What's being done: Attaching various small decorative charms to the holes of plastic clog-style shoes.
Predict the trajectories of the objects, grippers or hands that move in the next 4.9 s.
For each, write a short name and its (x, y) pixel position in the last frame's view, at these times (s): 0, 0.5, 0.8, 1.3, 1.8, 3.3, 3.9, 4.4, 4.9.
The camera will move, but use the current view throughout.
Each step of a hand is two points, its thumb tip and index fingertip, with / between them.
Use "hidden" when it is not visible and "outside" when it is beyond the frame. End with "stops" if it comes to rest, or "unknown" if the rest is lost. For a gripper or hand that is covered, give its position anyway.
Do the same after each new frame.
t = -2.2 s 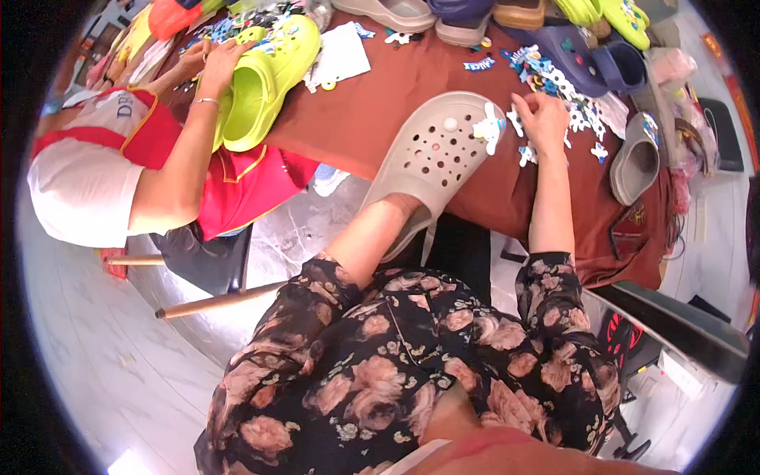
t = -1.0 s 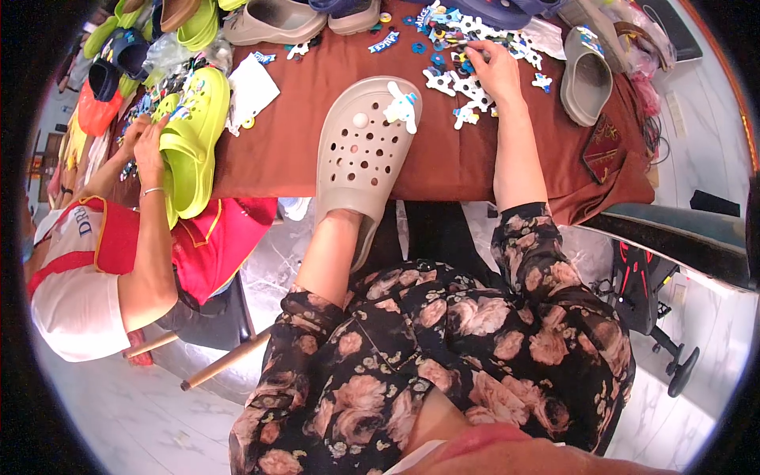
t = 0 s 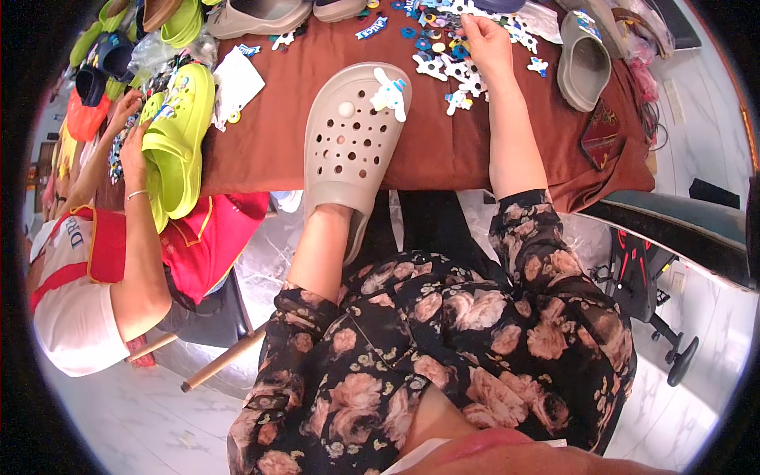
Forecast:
beige clog: (351, 145) (352, 145) (353, 138) (348, 132) (337, 118) (342, 129) (346, 130) stops
black and yellow charm: hidden (438, 18) (430, 20) (425, 60) (417, 66) (370, 93) (374, 97) (377, 103) (383, 108)
left hand: (375, 133)/(375, 103) (373, 133)/(371, 102) (375, 128)/(370, 99) (371, 114)/(371, 88) (324, 96)/(341, 77) (326, 108)/(344, 89) (340, 110)/(353, 94) (356, 116)/(357, 97) (338, 119)/(354, 98)
right hand: (462, 18)/(459, 22) (449, 17)/(442, 14) (433, 25)/(435, 16) (434, 66)/(431, 60) (433, 70)/(430, 65) (373, 98)/(379, 102) (376, 106)/(386, 111) (375, 115)/(386, 112) (376, 114)/(391, 93)

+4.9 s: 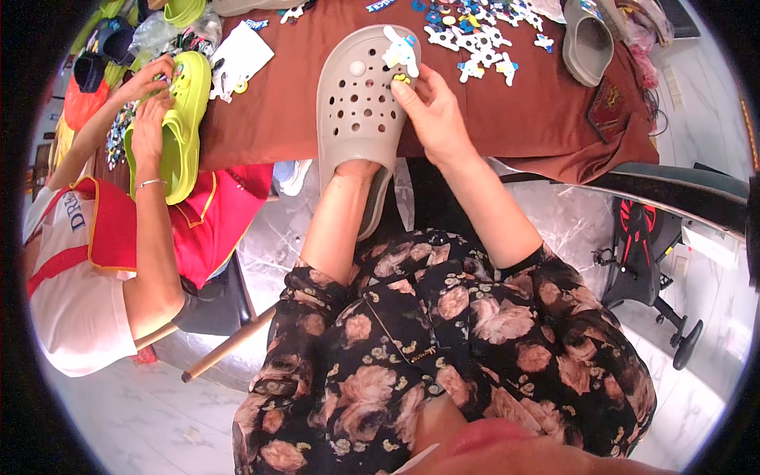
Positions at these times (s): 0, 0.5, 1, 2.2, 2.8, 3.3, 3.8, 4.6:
beige clog: (362, 109) (362, 110) (355, 109) (340, 74) (338, 90) (345, 89) (346, 95) (344, 97)
black and yellow charm: (401, 81) (400, 81) (390, 85) (370, 38) (371, 56) (378, 58) (380, 68) (378, 70)
white bunny charm: (470, 70) (470, 70) (470, 70) (471, 81) (480, 71) (506, 67) hidden hidden
left hand: (352, 91)/(368, 71) (392, 101)/(382, 72) (380, 95)/(377, 70) (333, 42)/(343, 23) (325, 66)/(336, 50) (328, 68)/(343, 53) (332, 74)/(345, 59) (332, 76)/(345, 62)
right hand: (395, 85)/(408, 66) (449, 78)/(429, 78) (440, 93)/(438, 88) (465, 91)/(474, 66) (480, 70)/(489, 64) (423, 16)/outside (433, 3)/outside (413, 5)/outside

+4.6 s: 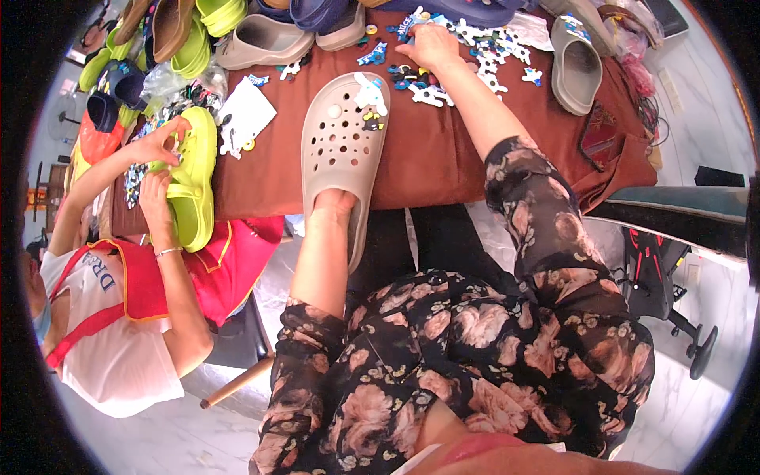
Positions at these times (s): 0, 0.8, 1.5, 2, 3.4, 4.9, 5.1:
beige clog: (342, 148) (343, 140) (340, 154) (348, 150) (361, 162) (362, 152) (357, 151)
black and yellow charm: (372, 120) (373, 105) (375, 123) (384, 118) (394, 132) (380, 118) (392, 125)
blue Alice banner charm: (407, 34) (426, 93) (371, 145) (391, 146) (387, 157) (375, 151) (386, 155)
left hand: (329, 130)/(341, 114) (328, 120)/(343, 103) (330, 131)/(351, 117) (356, 156)/(365, 146) (389, 191)/(379, 168) (311, 161)/(344, 134) (345, 157)/(358, 139)
right hand: (403, 47)/(414, 36) (437, 78)/(423, 73) (388, 142)/(390, 131) (397, 146)/(395, 141) (393, 160)/(403, 158) (417, 153)/(425, 156) (418, 154)/(423, 156)

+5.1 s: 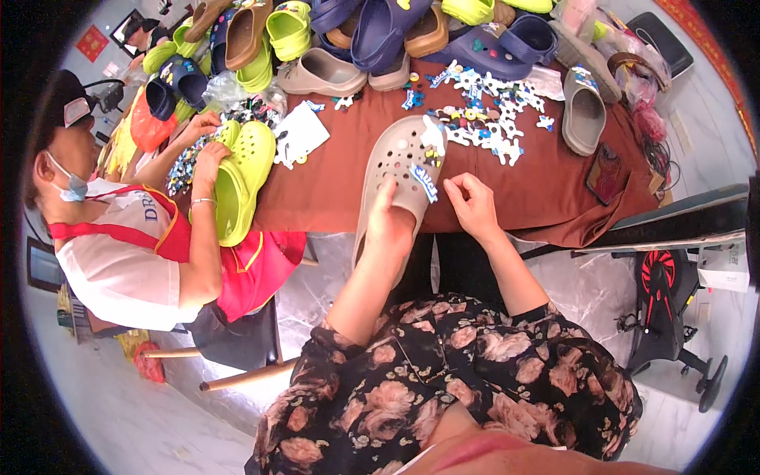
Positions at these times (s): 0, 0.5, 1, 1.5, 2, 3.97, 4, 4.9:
beige clog: (400, 176) (401, 171) (379, 167) (383, 169) (385, 169) (383, 185) (385, 186) (388, 182)
black and yellow charm: (431, 157) (430, 157) (407, 147) (415, 152) (416, 154) hidden hidden (440, 156)
blue Alice banner charm: (424, 182) (421, 182) (398, 170) (406, 178) (407, 181) (430, 180) stops
green, red and yellow charm: hidden hidden hidden hidden (492, 110) hidden hidden (407, 140)
left hand: (391, 178)/(402, 167) (391, 182)/(395, 167) (353, 169)/(366, 155) (357, 177)/(372, 162) (359, 179)/(373, 165) (363, 171)/(391, 149) (362, 172)/(392, 149) (390, 178)/(400, 154)
right hand: (449, 185)/(454, 189) (446, 182)/(452, 184) (458, 144)/(460, 146) (451, 120)/(461, 119) (501, 96)/(486, 103) (409, 136)/(404, 131) (406, 136)/(401, 132) (414, 134)/(405, 114)

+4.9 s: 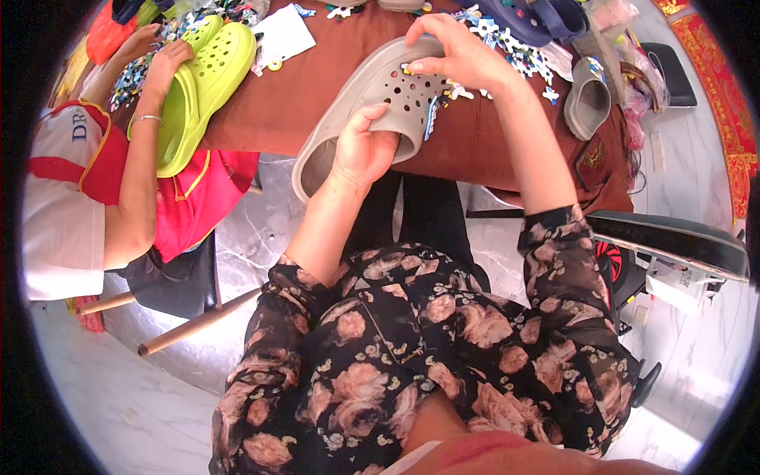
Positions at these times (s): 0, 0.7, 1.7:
blue Alice banner charm: (431, 118) (421, 111) (412, 115)
green, red and yellow charm: (407, 69) (399, 64) (387, 65)
left hand: (383, 106)/(397, 82) (364, 101)/(382, 77) (353, 106)/(368, 86)
right hand: (418, 65)/(414, 41) (406, 54)/(399, 38) (465, 20)/(459, 17)

